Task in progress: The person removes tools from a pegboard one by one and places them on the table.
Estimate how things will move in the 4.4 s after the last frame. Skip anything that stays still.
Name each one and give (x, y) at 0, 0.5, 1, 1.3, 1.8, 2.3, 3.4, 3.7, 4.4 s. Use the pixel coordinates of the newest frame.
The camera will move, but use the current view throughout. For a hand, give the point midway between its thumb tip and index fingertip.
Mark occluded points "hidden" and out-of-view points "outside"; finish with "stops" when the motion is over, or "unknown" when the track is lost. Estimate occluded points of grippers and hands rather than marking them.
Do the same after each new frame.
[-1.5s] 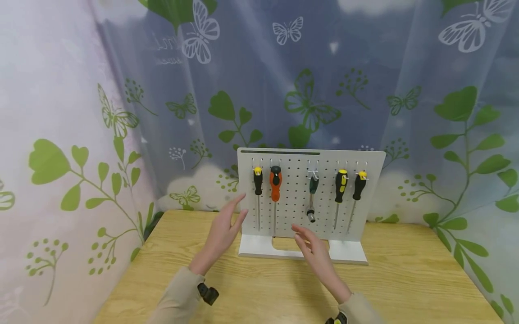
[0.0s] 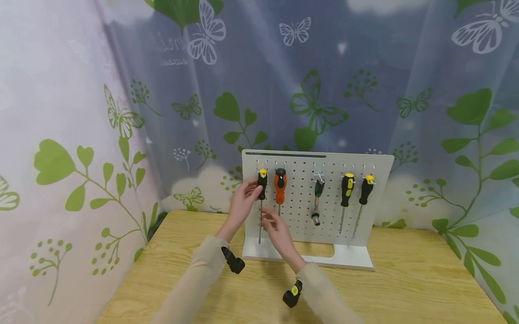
black screwdriver with yellow cap: (262, 195) (262, 199) (262, 202) (263, 203) (265, 206) (263, 219) (251, 267) (250, 276) (250, 286)
left hand: (261, 182) (261, 184) (261, 186) (262, 186) (263, 189) (261, 200) (250, 245) (249, 255) (251, 264)
right hand: (261, 211) (261, 214) (262, 218) (262, 220) (263, 223) (261, 236) (251, 283) (249, 292) (248, 299)

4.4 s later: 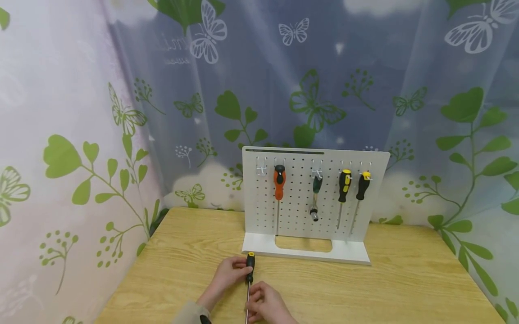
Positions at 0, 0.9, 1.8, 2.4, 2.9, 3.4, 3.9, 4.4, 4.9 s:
left hand: (251, 259) (250, 259) (246, 251) (246, 222) (256, 201) (270, 185) (276, 179) stops
right hand: (248, 292) (248, 289) (260, 274) (280, 238) (284, 211) (280, 211) (281, 215) (278, 219) (278, 221)

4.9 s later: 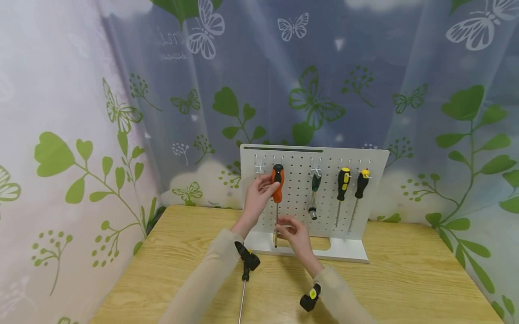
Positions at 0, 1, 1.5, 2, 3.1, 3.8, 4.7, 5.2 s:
orange-handled screwdriver: (277, 199) (278, 204) (278, 211) (274, 228) (271, 273) (270, 286) stops
left hand: (276, 178) (277, 182) (277, 188) (272, 203) (269, 248) (269, 262) stops
right hand: (276, 219) (277, 225) (276, 233) (272, 247) (270, 290) (268, 304) stops

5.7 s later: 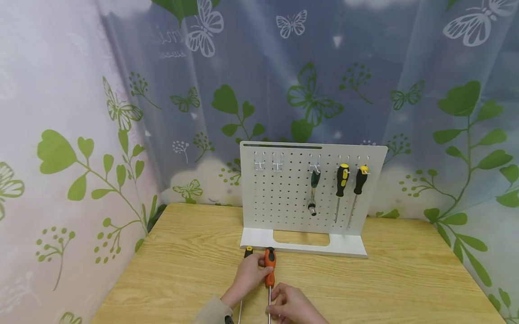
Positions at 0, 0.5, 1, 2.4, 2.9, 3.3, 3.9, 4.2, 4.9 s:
left hand: (269, 258) (270, 259) (270, 259) (274, 218) (283, 196) (290, 182) (303, 179) (308, 178) (313, 181)
right hand: (268, 299) (271, 297) (280, 282) (314, 237) (319, 211) (317, 200) (314, 198) (315, 202) (315, 209)

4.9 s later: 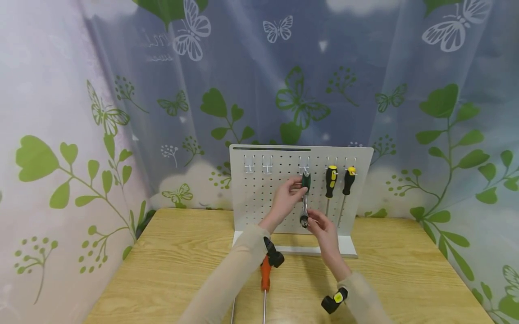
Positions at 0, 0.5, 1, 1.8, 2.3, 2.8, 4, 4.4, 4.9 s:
green-handled ratchet wrench: (305, 199) (306, 201) (306, 206) (303, 231) (300, 251) (298, 269) (294, 278) (294, 281) (294, 283)
left hand: (303, 183) (305, 183) (305, 187) (301, 210) (297, 229) (295, 245) (291, 257) stops
right hand: (306, 211) (306, 211) (307, 217) (303, 242) (301, 261) (298, 277) (295, 285) stops

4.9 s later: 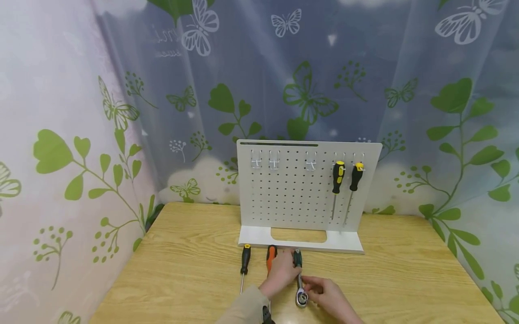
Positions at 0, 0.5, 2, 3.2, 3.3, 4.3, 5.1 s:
black screwdriver with yellow side patches: (337, 189) (337, 189) (337, 189) (337, 189) (336, 190) (342, 197) (342, 204)
left hand: (295, 256) (295, 253) (309, 201) (327, 178) (328, 177) (334, 181) (335, 186)
right hand: (302, 281) (303, 276) (340, 212) (334, 203) (333, 204) (337, 212) (337, 219)

